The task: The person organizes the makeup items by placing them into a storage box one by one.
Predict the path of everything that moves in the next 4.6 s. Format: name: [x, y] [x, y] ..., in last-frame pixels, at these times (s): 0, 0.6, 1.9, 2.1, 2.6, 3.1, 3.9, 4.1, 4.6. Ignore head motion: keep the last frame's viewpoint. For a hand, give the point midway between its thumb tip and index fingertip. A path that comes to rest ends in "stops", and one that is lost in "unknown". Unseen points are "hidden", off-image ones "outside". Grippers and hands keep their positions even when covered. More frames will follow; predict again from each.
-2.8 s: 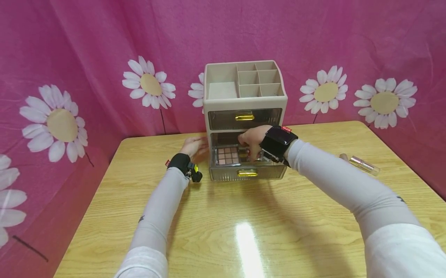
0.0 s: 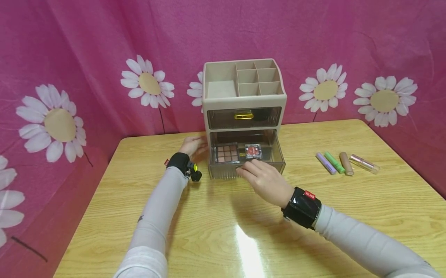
translucent drawer with gold handle: [246, 161] [244, 150] [243, 139] stops
right hand: [243, 170] [243, 154] [243, 139] [242, 139] [240, 144] [240, 156] [241, 153] [241, 154] [243, 157]

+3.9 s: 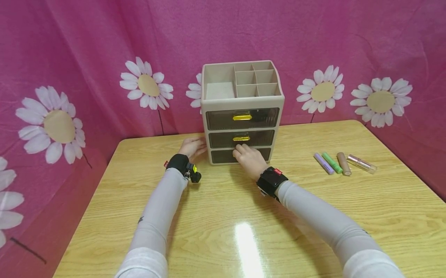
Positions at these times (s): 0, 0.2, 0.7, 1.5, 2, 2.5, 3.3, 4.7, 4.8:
translucent drawer with gold handle: [240, 156] [241, 156] [240, 158] [243, 169] [244, 173] stops
right hand: [240, 154] [239, 154] [241, 157] [246, 174] [247, 182] [246, 184] [245, 182] [317, 157] [317, 158]

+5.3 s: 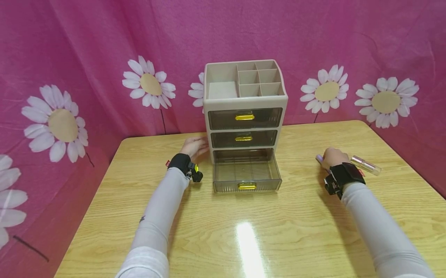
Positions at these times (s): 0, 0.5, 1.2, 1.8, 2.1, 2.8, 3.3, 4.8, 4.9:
purple makeup tube: [324, 163] [319, 157] [275, 150] [242, 163] [235, 169] [234, 177] [235, 180] [234, 187] [234, 187]
right hand: [319, 161] [316, 157] [275, 151] [244, 162] [236, 168] [235, 176] [236, 174] [308, 126] [314, 130]

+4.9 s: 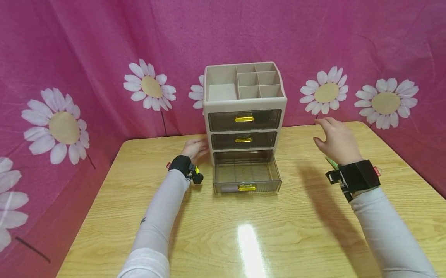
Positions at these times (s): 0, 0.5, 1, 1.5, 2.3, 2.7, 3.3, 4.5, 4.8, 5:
green makeup tube: [334, 164] [334, 164] [335, 164] [334, 164] [315, 145] [281, 146] [242, 160] [236, 179] stops
right hand: [313, 131] [327, 149] [333, 162] [333, 164] [313, 147] [282, 149] [244, 160] [238, 178] stops

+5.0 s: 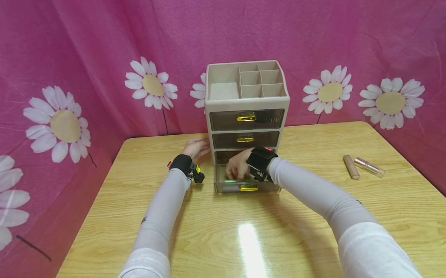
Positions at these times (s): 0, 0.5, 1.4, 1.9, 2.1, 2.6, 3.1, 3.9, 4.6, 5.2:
tan concealer tube: [351, 167] [351, 167] [351, 167] [351, 167] [351, 167] [351, 167] [350, 165] [346, 156] [316, 126] [262, 139]
right hand: [239, 179] [234, 168] [293, 133] [342, 131] [347, 139] [346, 154] [344, 162] [340, 150] [310, 125] [262, 140]

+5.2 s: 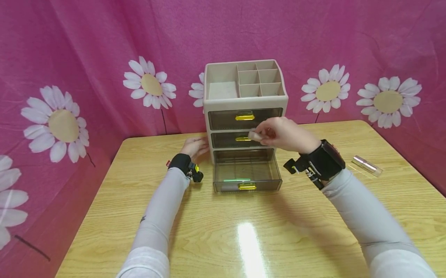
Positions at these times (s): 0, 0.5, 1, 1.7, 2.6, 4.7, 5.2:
tan concealer tube: [260, 138] [236, 156] [234, 171] [235, 175] stops
right hand: [260, 139] [237, 157] [234, 170] [235, 174] [226, 161] unknown

